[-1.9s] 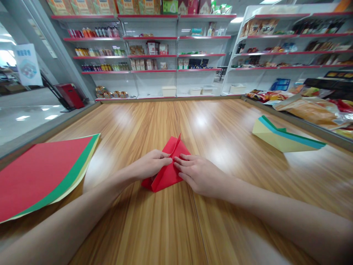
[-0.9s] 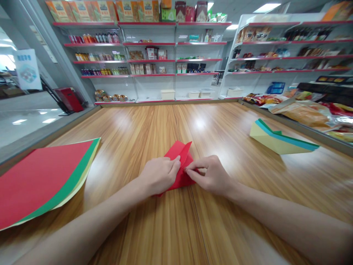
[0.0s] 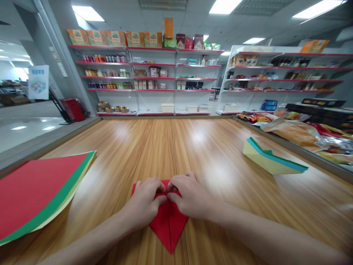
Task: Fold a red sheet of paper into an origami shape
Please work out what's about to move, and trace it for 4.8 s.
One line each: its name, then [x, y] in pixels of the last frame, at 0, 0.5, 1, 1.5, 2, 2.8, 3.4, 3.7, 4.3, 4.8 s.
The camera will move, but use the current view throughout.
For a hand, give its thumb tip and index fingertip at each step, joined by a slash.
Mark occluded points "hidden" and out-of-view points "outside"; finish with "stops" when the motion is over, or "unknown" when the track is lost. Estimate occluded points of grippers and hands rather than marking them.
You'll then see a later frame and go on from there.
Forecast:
folded red paper: [168, 206] [168, 194] [171, 179] [173, 177] [169, 179] [176, 194] [177, 195] [177, 194] [178, 194] [176, 191]
left hand: [164, 196]/[165, 198] [164, 179]/[159, 189] [156, 167]/[153, 174] [150, 161]/[149, 166] [153, 165]/[153, 158] [174, 203]/[173, 172] unknown
right hand: [172, 194]/[173, 197] [175, 179]/[179, 187] [184, 167]/[185, 174] [185, 165]/[186, 172] [180, 172]/[183, 179] [180, 189]/[185, 184] [179, 188]/[185, 184] [178, 178]/[184, 175] [177, 160]/[182, 160] [178, 178]/[178, 172]

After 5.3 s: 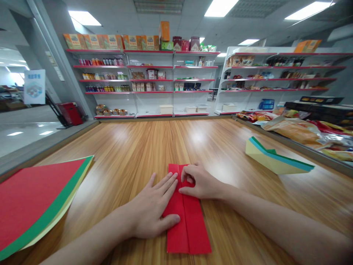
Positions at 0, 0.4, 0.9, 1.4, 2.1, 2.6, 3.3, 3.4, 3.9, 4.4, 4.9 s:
folded red paper: [181, 197] [180, 197] [180, 205] [182, 210] [181, 212] [180, 212] [179, 214] stops
left hand: [181, 219]/[182, 181] [181, 220]/[181, 181] [181, 226]/[187, 186] [179, 212]/[196, 194] [179, 210]/[196, 199] [177, 218]/[195, 204] [167, 257]/[192, 204] [168, 260]/[192, 206] outside/[192, 210] outside/[193, 210] outside/[193, 207]
right hand: [182, 192]/[185, 183] [183, 199]/[197, 202] [186, 210]/[201, 210] [188, 220]/[196, 223] [185, 224]/[194, 227] [175, 246]/[186, 249] [173, 250]/[187, 250] [173, 253]/[187, 250] [176, 243]/[186, 246] [178, 240]/[187, 242] [179, 237]/[187, 238]

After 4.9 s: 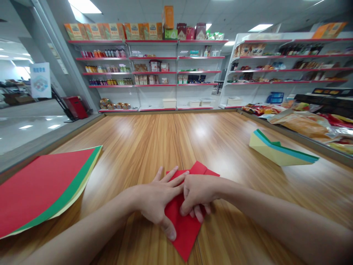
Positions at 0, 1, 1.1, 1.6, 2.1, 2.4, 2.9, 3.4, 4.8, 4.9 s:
left hand: [176, 246]/[196, 191] [176, 244]/[196, 181] [175, 243]/[194, 180] [187, 211]/[195, 180] unknown
right hand: [183, 215]/[191, 217] [187, 211]/[194, 212] [188, 208]/[195, 209] [188, 207]/[194, 208] [188, 207]/[194, 209] [191, 204]/[196, 208] [191, 200]/[197, 205] [192, 199]/[199, 203] [195, 191]/[204, 196] [195, 191]/[204, 196]

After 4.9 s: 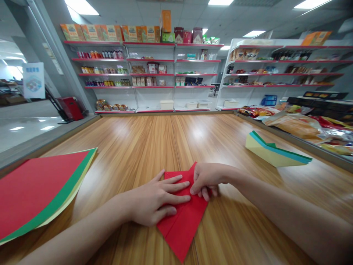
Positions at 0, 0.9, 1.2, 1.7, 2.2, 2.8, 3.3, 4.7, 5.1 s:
right hand: [192, 195]/[201, 200] [194, 191]/[203, 197] [194, 190]/[204, 196] [195, 189]/[204, 195] [194, 190]/[204, 196] [196, 190]/[202, 194] [196, 189]/[204, 193] [200, 184]/[207, 186] [201, 180]/[209, 183]

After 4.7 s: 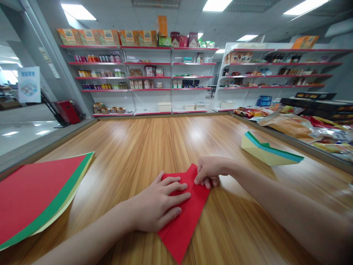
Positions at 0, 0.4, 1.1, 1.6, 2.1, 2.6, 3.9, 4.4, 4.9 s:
folded red paper: [180, 201] [181, 201] [181, 201] [180, 197] [183, 192] [184, 192] [184, 193] [183, 190] [180, 186]
left hand: [180, 212]/[194, 197] [180, 213]/[195, 198] [180, 213]/[194, 198] [179, 207]/[193, 194] [183, 205]/[186, 188] [184, 205]/[186, 188] [185, 204]/[187, 190] [183, 200]/[185, 185] [181, 196]/[182, 183]
right hand: [196, 185]/[204, 186] [198, 181]/[206, 183] [202, 173]/[209, 176] [205, 165]/[210, 168] [190, 194]/[199, 200] [191, 197]/[200, 202] [191, 201]/[201, 206] [190, 200]/[199, 205] [190, 201]/[198, 206]

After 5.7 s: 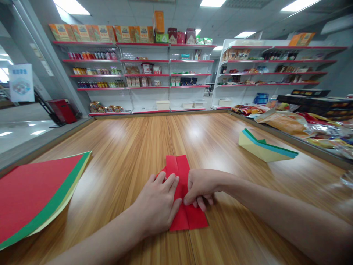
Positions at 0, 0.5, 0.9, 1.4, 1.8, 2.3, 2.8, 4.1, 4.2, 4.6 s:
folded red paper: [178, 184] [178, 184] [178, 184] [179, 185] [179, 185] [182, 202] [183, 205] stops
left hand: [182, 199]/[181, 181] [182, 198]/[180, 180] [181, 199]/[179, 180] [181, 200]/[180, 181] [185, 218]/[182, 183] [185, 253]/[186, 221] [187, 258]/[191, 207] [186, 261]/[194, 199] stops
right hand: [187, 206]/[197, 209] [190, 220]/[199, 220] [191, 224]/[200, 224] [190, 231]/[202, 229] [191, 230]/[200, 228] [190, 229]/[201, 232] [194, 206]/[202, 207] [193, 196]/[202, 196] [193, 195]/[202, 195] [193, 191]/[201, 189]

